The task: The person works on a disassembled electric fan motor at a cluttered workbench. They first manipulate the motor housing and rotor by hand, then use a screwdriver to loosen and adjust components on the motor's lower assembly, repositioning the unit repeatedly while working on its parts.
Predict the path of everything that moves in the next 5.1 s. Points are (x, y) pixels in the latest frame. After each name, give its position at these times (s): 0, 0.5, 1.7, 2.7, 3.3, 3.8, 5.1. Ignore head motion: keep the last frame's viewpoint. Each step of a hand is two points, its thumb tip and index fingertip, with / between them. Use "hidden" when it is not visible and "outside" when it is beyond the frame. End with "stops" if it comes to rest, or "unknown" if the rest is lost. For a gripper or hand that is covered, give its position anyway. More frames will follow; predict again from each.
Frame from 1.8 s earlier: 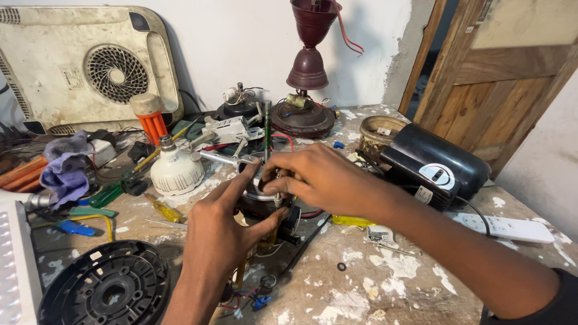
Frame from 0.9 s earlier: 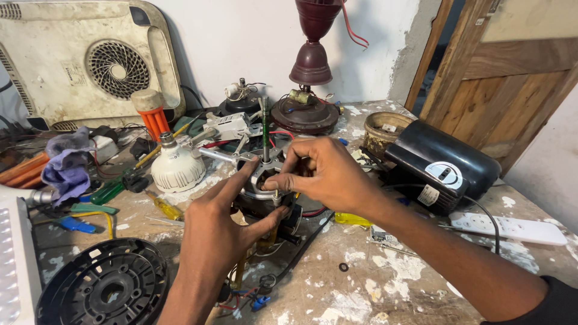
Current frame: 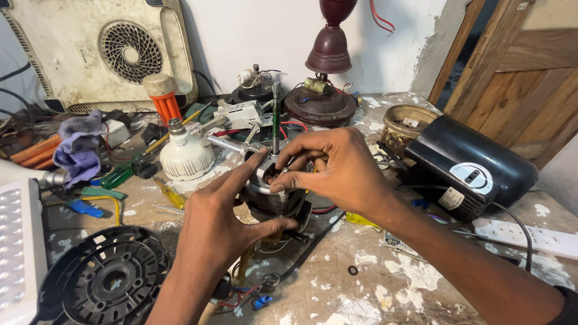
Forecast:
long metal bolt: (284, 181) (285, 176) (286, 174) (286, 175) (288, 179) (295, 176) (295, 170)
left hand: (291, 227)/(262, 149) (270, 228)/(265, 140) (270, 224)/(263, 144) (269, 226)/(267, 140) (273, 224)/(265, 142) (276, 223)/(272, 142) (275, 222)/(271, 144)
right hand: (284, 181)/(285, 169) (281, 217)/(282, 160) (295, 193)/(281, 158) (279, 177)/(298, 169) (282, 163)/(283, 160) (285, 171)/(288, 163) (287, 180)/(291, 147)

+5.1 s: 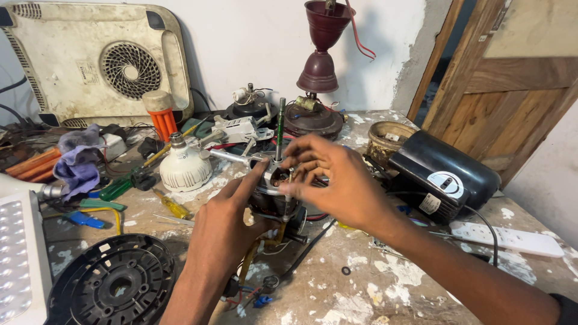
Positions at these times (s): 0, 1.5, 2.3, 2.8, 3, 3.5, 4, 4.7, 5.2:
right hand: (283, 190)/(286, 159) (296, 188)/(288, 184) (307, 192)/(294, 183) (307, 191)/(297, 183) (305, 192)/(293, 183) (305, 191)/(290, 184) (306, 191)/(292, 184) (298, 184)/(289, 178) (294, 181)/(287, 175)

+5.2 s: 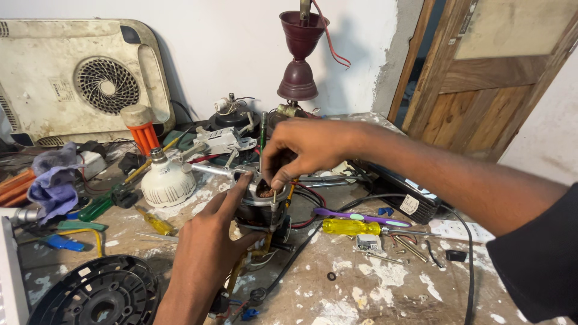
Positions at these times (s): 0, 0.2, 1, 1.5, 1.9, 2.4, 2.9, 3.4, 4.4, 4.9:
right hand: (278, 189)/(272, 184) (274, 189)/(270, 181) (278, 183)/(267, 174) (268, 189)/(260, 175) (270, 201)/(270, 179) (274, 192)/(273, 176) (274, 188)/(269, 181) (266, 200)/(269, 177) (265, 194)/(272, 168) (277, 177)/(282, 163)

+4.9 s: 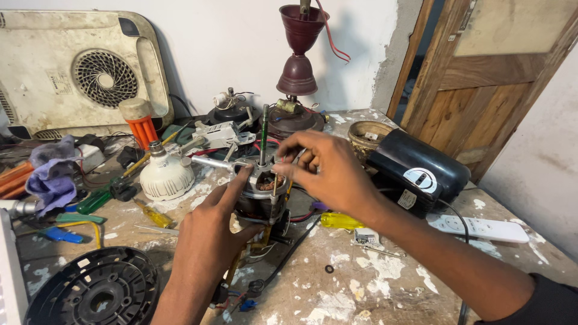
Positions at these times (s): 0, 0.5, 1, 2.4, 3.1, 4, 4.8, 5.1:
right hand: (276, 172)/(282, 157) (274, 190)/(280, 169) (267, 199)/(273, 178) (267, 191)/(267, 150) (273, 179)/(267, 145) (272, 179)/(274, 141) (264, 187)/(272, 147) (272, 184)/(278, 141)

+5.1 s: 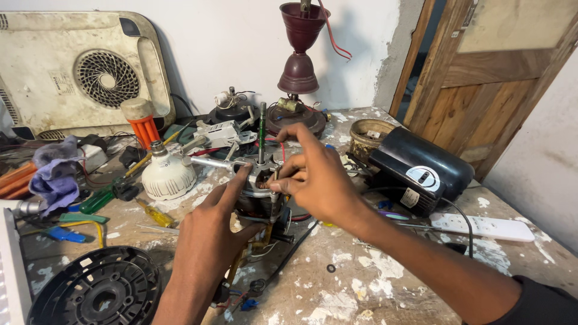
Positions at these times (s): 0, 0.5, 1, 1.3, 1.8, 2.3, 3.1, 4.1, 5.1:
right hand: (274, 183)/(279, 140) (272, 183)/(274, 145) (274, 183)/(277, 137) (270, 177)/(267, 134) (280, 169)/(279, 134) (273, 181)/(276, 145) (272, 181)/(275, 147) (275, 174)/(279, 123) (269, 170)/(270, 137)

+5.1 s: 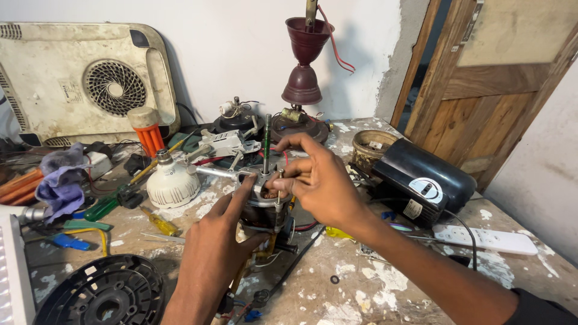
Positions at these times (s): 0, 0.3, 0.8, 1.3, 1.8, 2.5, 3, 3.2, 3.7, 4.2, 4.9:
long metal bolt: (280, 184) (283, 187) (281, 186) (279, 185) (280, 185) (280, 184) (280, 185) (280, 184) (279, 184) (280, 184) (279, 165)
right hand: (273, 180)/(274, 147) (279, 188)/(288, 157) (279, 184)/(282, 150) (279, 183)/(281, 153) (280, 193)/(280, 169) (277, 186)/(274, 175) (268, 187)/(276, 176) (274, 183)/(269, 176) (280, 182)/(274, 165) (275, 186)/(267, 174) (280, 168)/(276, 152)

